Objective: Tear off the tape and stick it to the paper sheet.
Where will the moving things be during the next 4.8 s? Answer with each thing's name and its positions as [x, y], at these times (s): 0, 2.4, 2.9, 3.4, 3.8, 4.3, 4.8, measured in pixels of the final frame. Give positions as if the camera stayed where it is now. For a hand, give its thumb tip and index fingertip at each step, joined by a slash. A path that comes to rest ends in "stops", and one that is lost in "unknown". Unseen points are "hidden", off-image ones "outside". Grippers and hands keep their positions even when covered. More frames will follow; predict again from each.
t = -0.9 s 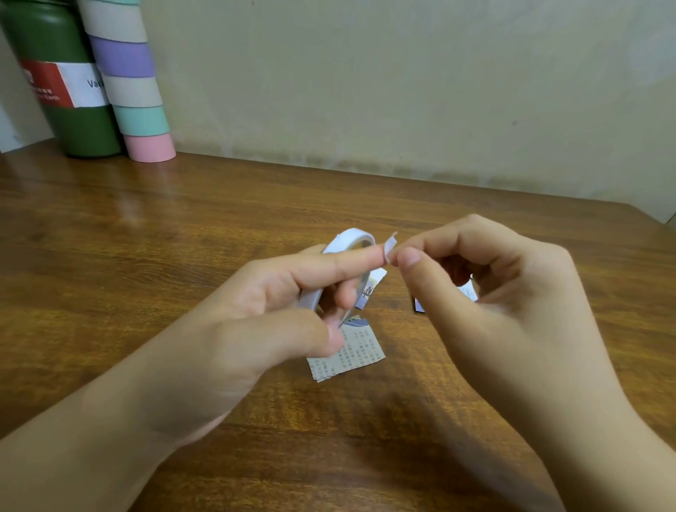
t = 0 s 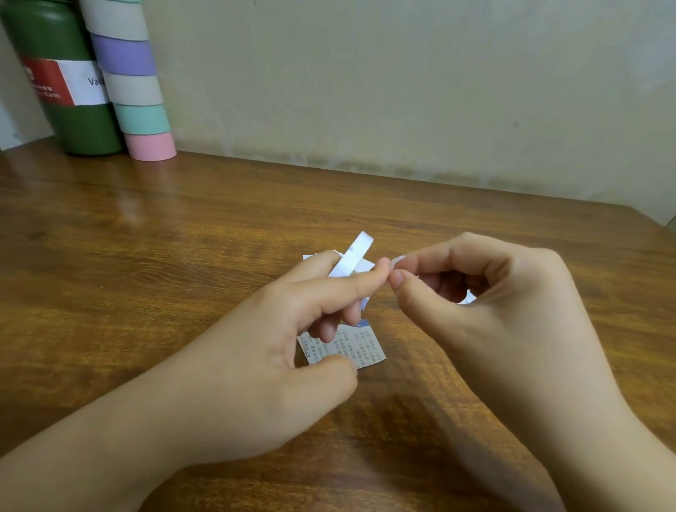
white double-sided tape roll: [346, 266] hidden [340, 271] [333, 267] [338, 272] [302, 261] [275, 264]
small piece of adhesive tape: [393, 262] hidden [395, 257] [390, 255] [396, 260] [358, 246] [336, 244]
white tape backing scrap: hidden hidden hidden hidden [400, 262] [437, 260] [446, 274]

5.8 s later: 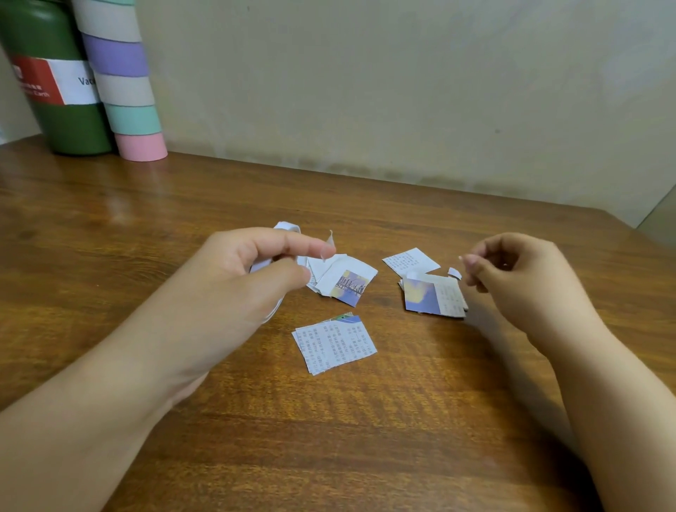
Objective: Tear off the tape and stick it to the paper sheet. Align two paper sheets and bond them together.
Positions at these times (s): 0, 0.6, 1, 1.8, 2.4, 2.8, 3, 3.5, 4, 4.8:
white double-sided tape roll: [272, 262] [274, 258] [284, 268] [286, 272] [271, 253] [236, 280] [238, 278] [225, 279] [248, 283] [260, 287]
small piece of adhesive tape: [331, 244] [333, 247] [345, 272] [337, 284] [373, 228] [355, 237] [351, 237] [393, 208] [366, 264] [356, 351]
white tape backing scrap: [463, 259] [463, 289] stops
paper sheet with printed text: [334, 343] [334, 343] [334, 343] [334, 343] [334, 343] [328, 345] [332, 350] [364, 323] [360, 362] [357, 364]
paper sheet with colorful illustration: hidden hidden hidden hidden hidden hidden [334, 326] [308, 321] [312, 323] [329, 324]
left hand: [310, 268]/[353, 247] [310, 275]/[354, 250] [317, 297]/[355, 287] [339, 297]/[355, 291] [286, 298]/[326, 265] [304, 328]/[308, 323] [310, 327]/[318, 317] [291, 299]/[319, 283] [341, 344]/[346, 292] [346, 362]/[334, 327]
right hand: [467, 254]/[466, 261] [478, 239]/[471, 227] [359, 272]/[336, 252] [350, 266]/[328, 297] [357, 316]/[359, 233] [342, 348]/[349, 233] [347, 348]/[347, 232] [375, 338]/[385, 199] [379, 314]/[361, 263] [384, 346]/[355, 363]

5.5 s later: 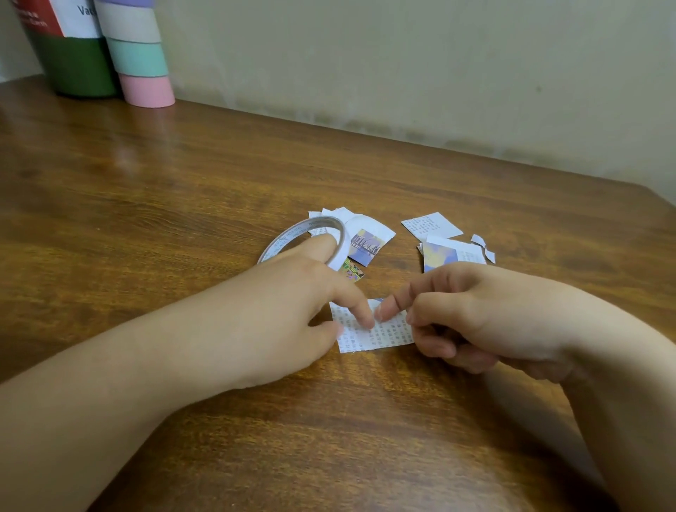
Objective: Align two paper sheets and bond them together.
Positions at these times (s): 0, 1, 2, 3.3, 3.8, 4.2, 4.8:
white double-sided tape roll: [304, 245] [308, 256] [216, 208] [268, 219] [285, 214] [272, 235] [267, 222]
paper sheet with printed text: [373, 326] [377, 325] [378, 368] [378, 368] [378, 368] [363, 315] [362, 313]
paper sheet with colorful illustration: [351, 272] [351, 272] [324, 279] [371, 236] [416, 222] [407, 251] [361, 297]
left hand: [356, 315]/[388, 320] [357, 326]/[386, 326] [325, 258]/[299, 242] [335, 218]/[338, 227] [367, 318]/[349, 282] [350, 328]/[330, 301] [308, 266]/[320, 275]
right hand: [402, 310]/[373, 322] [413, 304]/[376, 314] [353, 283]/[328, 270] [394, 235]/[390, 197] [435, 217]/[442, 225] [426, 237]/[429, 248] [377, 267]/[384, 288]

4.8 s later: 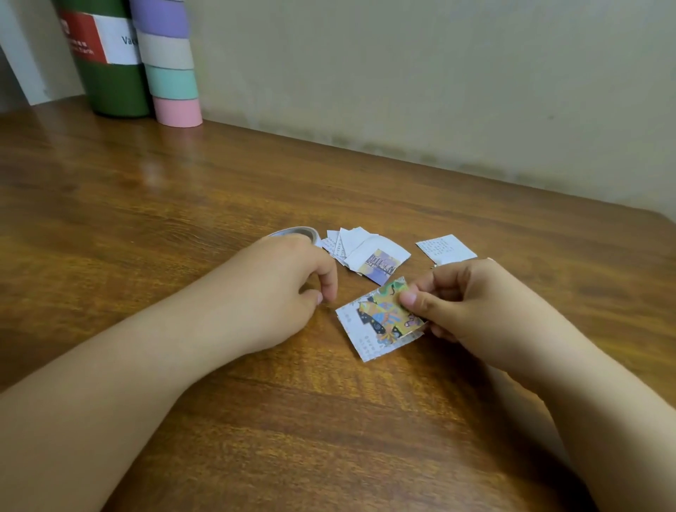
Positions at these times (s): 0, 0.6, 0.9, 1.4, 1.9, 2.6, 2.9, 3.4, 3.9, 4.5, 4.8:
white double-sided tape roll: [290, 241] [278, 248] [280, 249] [279, 250] [270, 247] [269, 248] [269, 249] [270, 253] stops
left hand: [327, 284]/[339, 293] [331, 287]/[343, 298] [331, 290]/[341, 303] [336, 294]/[339, 306] [323, 284]/[331, 294] [326, 286]/[330, 296] [329, 288]/[328, 298] [362, 321]/[331, 302] stops
right hand: [394, 288]/[400, 308] [395, 293]/[400, 311] [388, 298]/[400, 319] stops

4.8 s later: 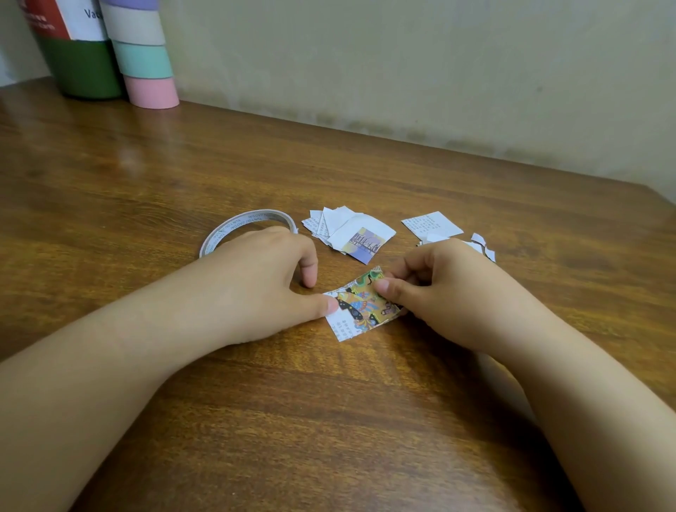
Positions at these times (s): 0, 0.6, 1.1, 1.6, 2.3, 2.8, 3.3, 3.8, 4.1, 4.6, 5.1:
white double-sided tape roll: [249, 234] [248, 236] [249, 237] [249, 237] [275, 211] [285, 213] stops
paper sheet with printed text: hidden hidden hidden [359, 313] [372, 220] [374, 232] hidden hidden hidden hidden hidden
paper sheet with colorful illustration: [361, 303] [358, 301] [355, 298] [358, 300] [378, 213] [377, 228] stops
left hand: [345, 299]/[314, 284] [347, 296]/[316, 281] [347, 297]/[316, 282] [350, 295]/[321, 281] [349, 220]/[344, 221] [358, 222]/[337, 244] [358, 215]/[332, 252] [360, 226]/[344, 234] [361, 212]/[336, 234] [351, 209]/[338, 233] [355, 206]/[341, 233]
right hand: [371, 276]/[383, 296] [367, 282]/[381, 294] [358, 284]/[374, 297] [363, 280]/[377, 289] [394, 216]/[408, 224] [405, 204]/[410, 233] [406, 207]/[411, 237] [408, 206]/[415, 239] [406, 211]/[413, 243] [405, 209]/[413, 237] [415, 200]/[414, 221]

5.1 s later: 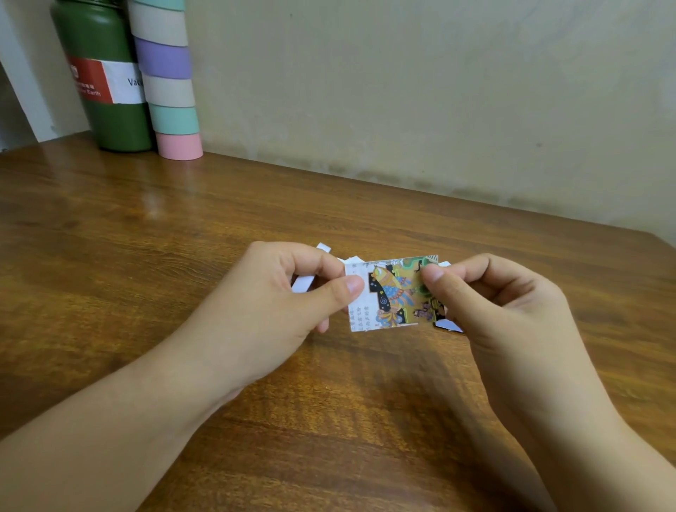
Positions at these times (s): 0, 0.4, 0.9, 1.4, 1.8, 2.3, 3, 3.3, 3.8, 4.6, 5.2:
white double-sided tape roll: [305, 280] [305, 281] [309, 280] [314, 285] [304, 273] [304, 274] [300, 288] [303, 273] [300, 269] [306, 290] [281, 295]
paper sheet with colorful illustration: [394, 293] [395, 294] [380, 303] [389, 303] [381, 309] [383, 308] [387, 289] [387, 292] [383, 289] [389, 288] [377, 363]
left hand: [370, 274]/[357, 299] [372, 280]/[359, 299] [393, 282]/[377, 291] [410, 303]/[384, 301] [374, 281]/[380, 277] [393, 285]/[372, 285] [360, 277]/[365, 279] [381, 270]/[368, 271] [370, 264]/[370, 274] [372, 271]/[368, 288] [368, 345]/[343, 344]
right hand: [427, 272]/[427, 289] [418, 266]/[434, 295] [406, 283]/[415, 305] [416, 285]/[422, 301] [407, 295]/[419, 308] [385, 289]/[411, 300] [384, 283]/[409, 297] [412, 285]/[416, 301] [423, 276]/[427, 296] [399, 279]/[397, 315] [370, 350]/[394, 340]

